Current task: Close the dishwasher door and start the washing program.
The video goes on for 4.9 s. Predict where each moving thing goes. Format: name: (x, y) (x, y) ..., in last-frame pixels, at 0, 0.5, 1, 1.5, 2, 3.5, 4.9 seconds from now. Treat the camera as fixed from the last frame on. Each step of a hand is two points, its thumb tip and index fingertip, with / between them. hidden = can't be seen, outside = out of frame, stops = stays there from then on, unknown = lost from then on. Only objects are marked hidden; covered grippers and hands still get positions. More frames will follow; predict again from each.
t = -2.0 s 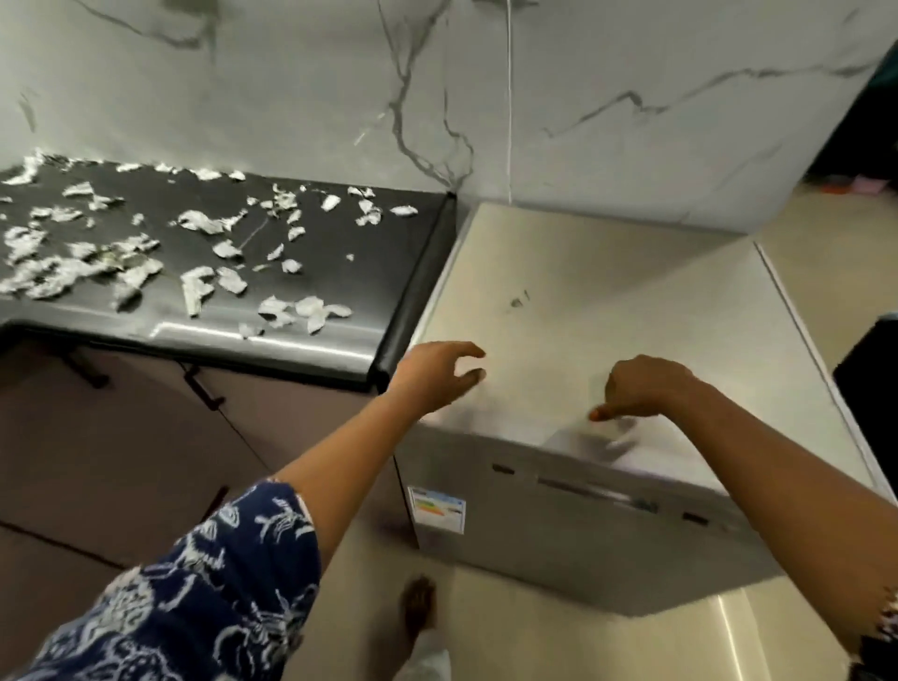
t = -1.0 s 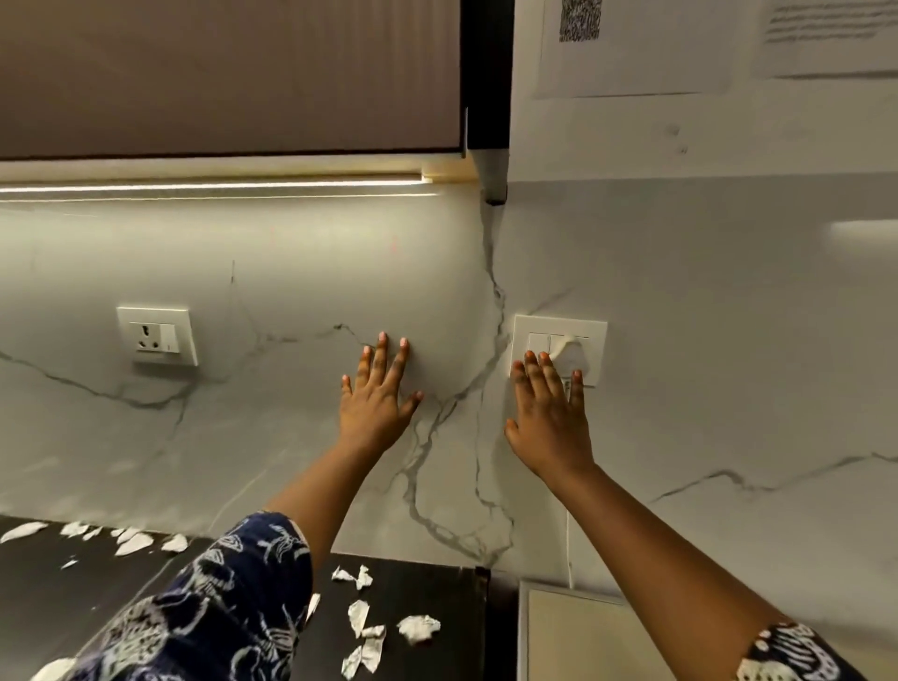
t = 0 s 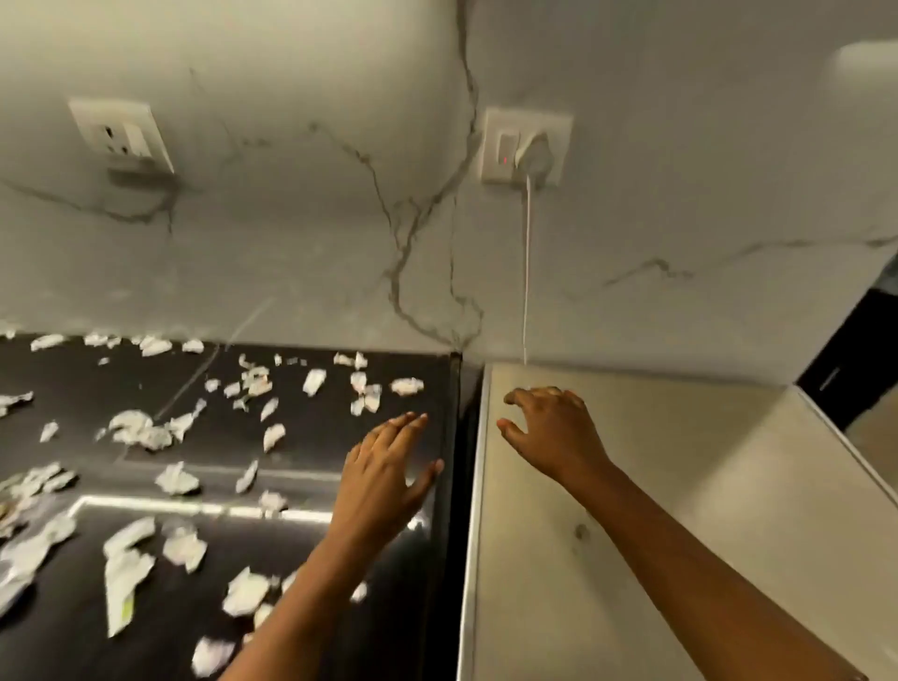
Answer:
left hand: (442, 460)/(426, 410) outside outside outside outside outside outside
right hand: (498, 412)/(503, 392) outside outside outside outside outside outside

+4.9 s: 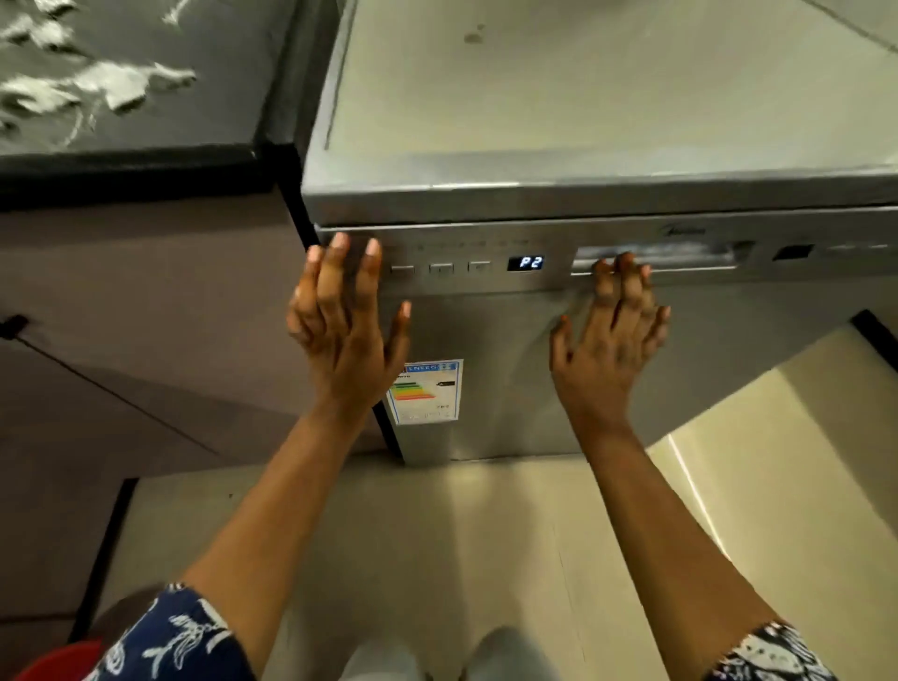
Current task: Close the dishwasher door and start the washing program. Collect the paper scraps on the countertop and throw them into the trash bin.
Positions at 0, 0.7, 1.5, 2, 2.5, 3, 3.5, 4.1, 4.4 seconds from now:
pile of torn paper scraps: (84, 81) (84, 81) outside outside outside (2, 81) (20, 89) (28, 92) (12, 110)
left hand: (400, 298)/(368, 241) (275, 153)/(241, 98) outside outside outside outside outside outside outside
right hand: (570, 312)/(611, 261) (480, 183)/(499, 153) (56, 28)/outside (74, 8)/outside outside outside outside outside outside

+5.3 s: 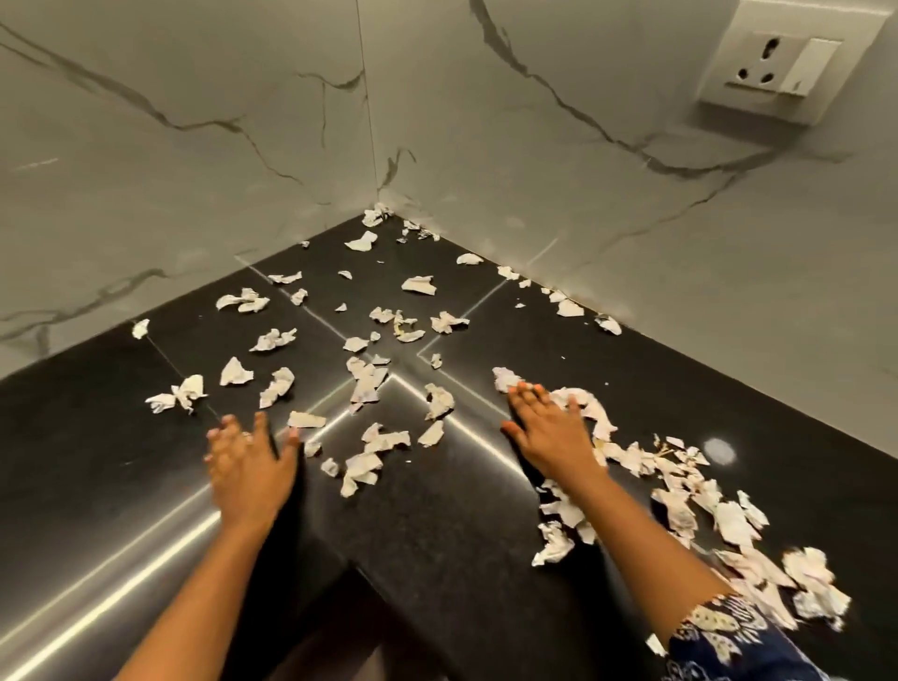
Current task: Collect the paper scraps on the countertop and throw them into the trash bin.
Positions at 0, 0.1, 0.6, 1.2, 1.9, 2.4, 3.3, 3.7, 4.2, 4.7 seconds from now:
pile of torn paper scraps: (575, 449) (574, 453) (533, 437) (492, 404) (472, 376) (455, 374) (432, 336) (416, 314) (435, 304) (433, 329)
left hand: (293, 434)/(259, 419) (348, 427)/(327, 400) (155, 421)/(115, 411) (274, 366)/(262, 339) (257, 321)/(244, 306) (301, 281)/(279, 272) (341, 235)/(353, 234) (334, 247)/(322, 233) stops
right hand: (504, 419)/(511, 386) (521, 414)/(537, 384) (343, 443)/(352, 424) (376, 381)/(386, 353) (367, 333)/(377, 317) (470, 294)/(489, 280) (414, 228)/(406, 241) (364, 227)/(362, 211) (402, 228)/(408, 235) (380, 221)/(387, 217)

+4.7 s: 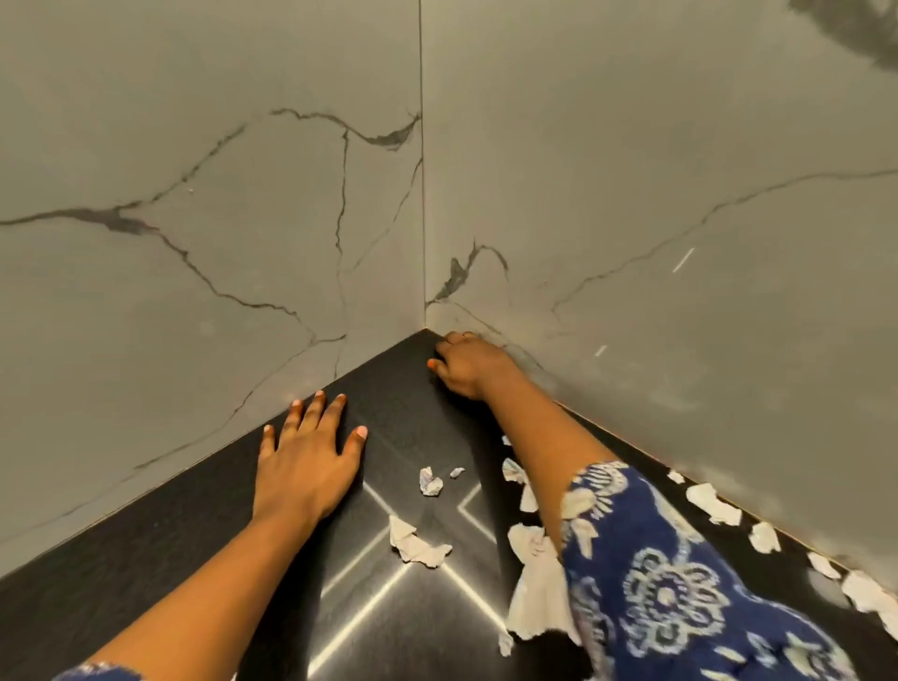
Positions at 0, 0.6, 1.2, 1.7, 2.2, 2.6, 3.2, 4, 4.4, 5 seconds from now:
pile of torn paper scraps: (533, 576) outside outside outside outside outside outside outside outside hidden
left hand: (359, 424)/(337, 387) outside/(540, 572) (551, 464)/(517, 425) outside/(642, 565) (789, 661)/(726, 587) outside/(852, 586) outside outside outside unknown
right hand: (431, 360)/(439, 347) (640, 652)/(592, 610) (681, 522)/(669, 473) outside outside outside outside outside outside unknown

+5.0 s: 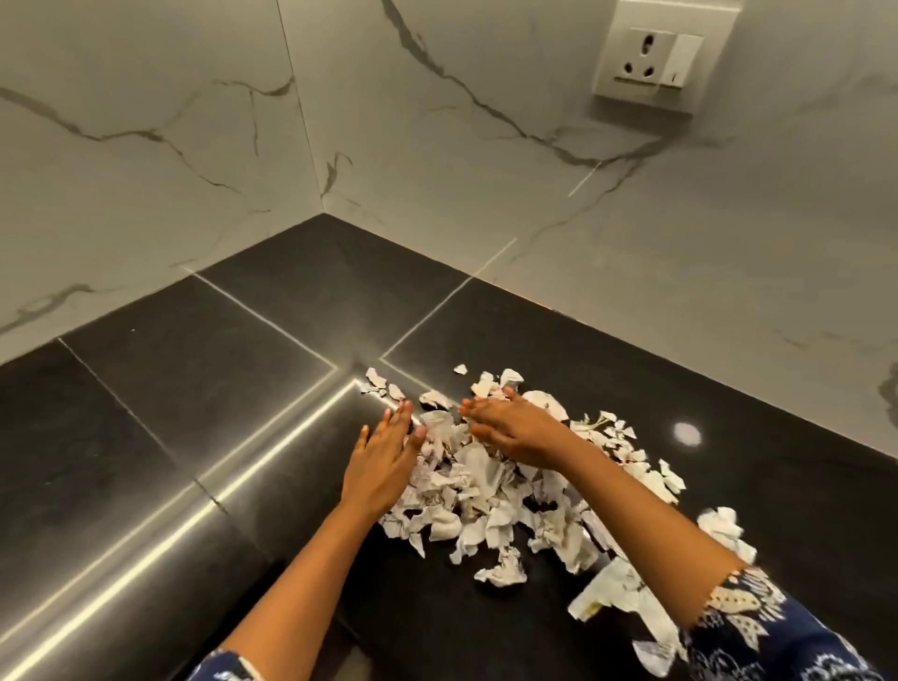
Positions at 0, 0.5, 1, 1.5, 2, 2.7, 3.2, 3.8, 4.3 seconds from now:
pile of torn paper scraps: (498, 484) (491, 485) (489, 477) (521, 491) (517, 490) (553, 509) (544, 472) (539, 458) (519, 463)
left hand: (425, 433)/(409, 397) (412, 350)/(401, 333) (420, 379)/(423, 358) (508, 394)/(487, 368) (498, 354)/(486, 344) (429, 487)/(401, 446) (520, 492)/(470, 442) (530, 561)/(479, 486) (493, 363)/(466, 346)
right hand: (471, 425)/(461, 407) (513, 369)/(518, 355) (615, 393)/(605, 379) (599, 423)/(626, 410) (595, 378)/(605, 370) (781, 655)/(764, 570) (560, 489)/(597, 457) (549, 545)/(587, 488) (565, 370)/(573, 362)

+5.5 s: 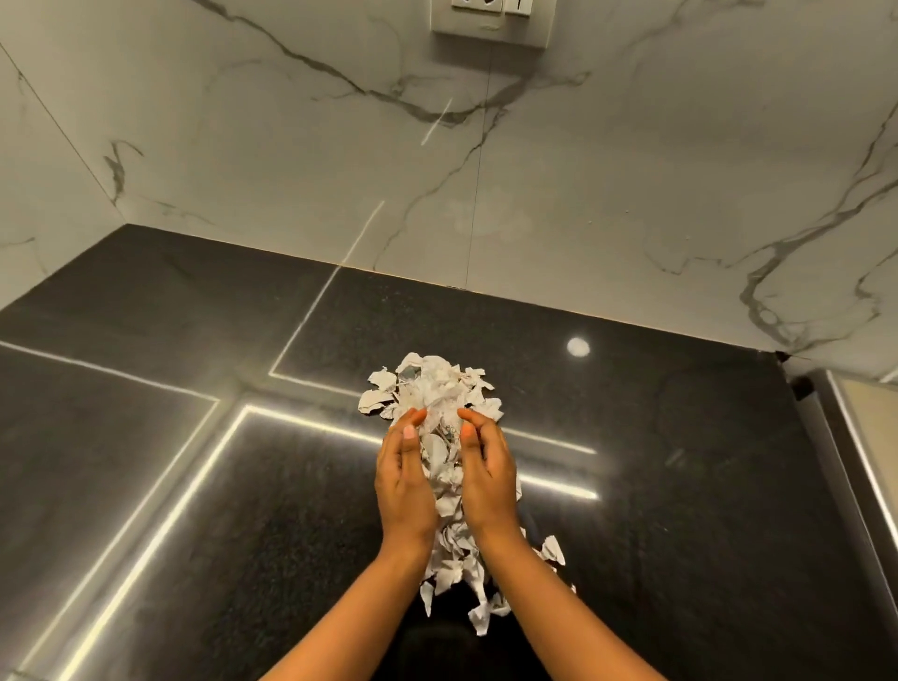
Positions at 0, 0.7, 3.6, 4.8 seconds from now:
pile of torn paper scraps: (443, 456) (442, 434) outside outside
left hand: (413, 425)/(427, 406) (397, 401)/(428, 386) outside outside
right hand: (463, 423)/(456, 407) (481, 386)/(443, 389) outside outside

